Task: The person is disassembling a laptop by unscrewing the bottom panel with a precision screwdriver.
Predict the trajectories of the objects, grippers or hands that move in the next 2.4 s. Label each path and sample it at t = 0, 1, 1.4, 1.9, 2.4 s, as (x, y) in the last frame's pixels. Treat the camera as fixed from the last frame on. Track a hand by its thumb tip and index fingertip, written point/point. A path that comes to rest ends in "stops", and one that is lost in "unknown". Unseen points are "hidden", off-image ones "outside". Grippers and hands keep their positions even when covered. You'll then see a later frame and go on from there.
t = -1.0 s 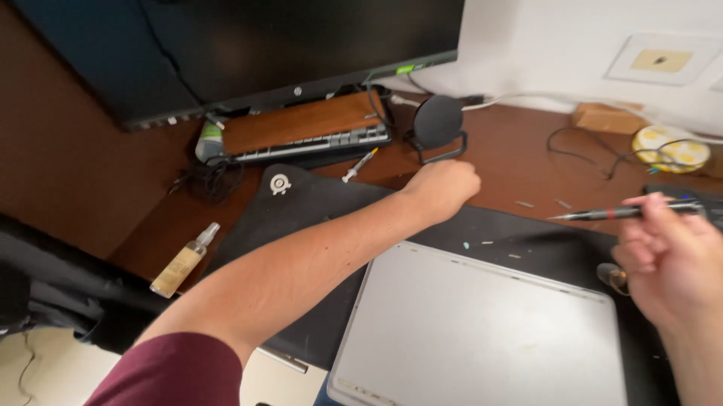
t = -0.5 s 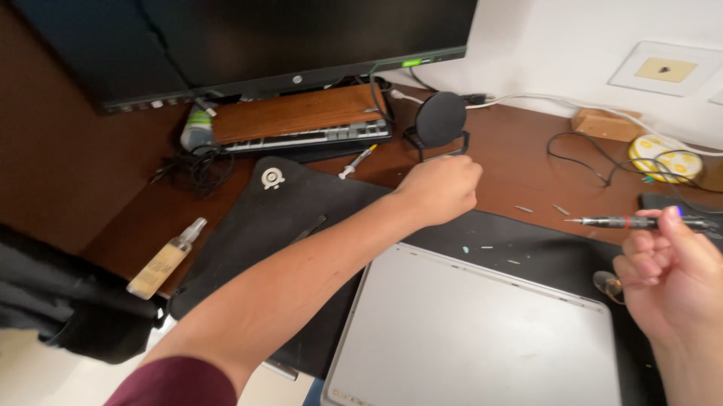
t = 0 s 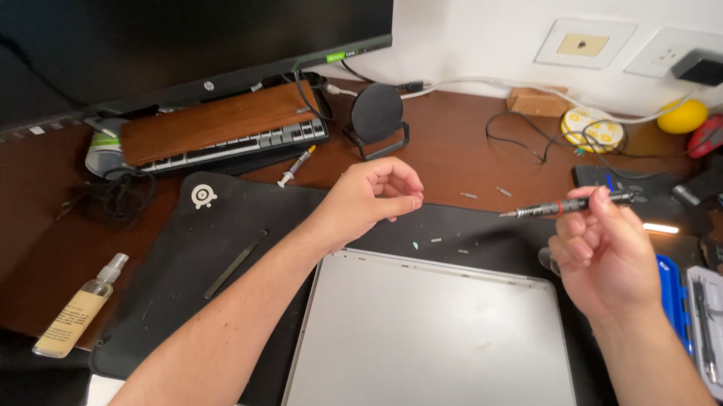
black precision screwdriver with red ring: (568, 205) (541, 213) (542, 212) (542, 215) (530, 215)
left hand: (421, 204)/(418, 196) (436, 214)/(439, 217) (438, 211)/(437, 209) (438, 219)/(438, 202) (436, 219)/(434, 193)
right hand: (599, 192)/(576, 196) (565, 203)/(551, 205) (565, 205)/(552, 205) (566, 208)/(551, 205) (550, 214)/(541, 206)

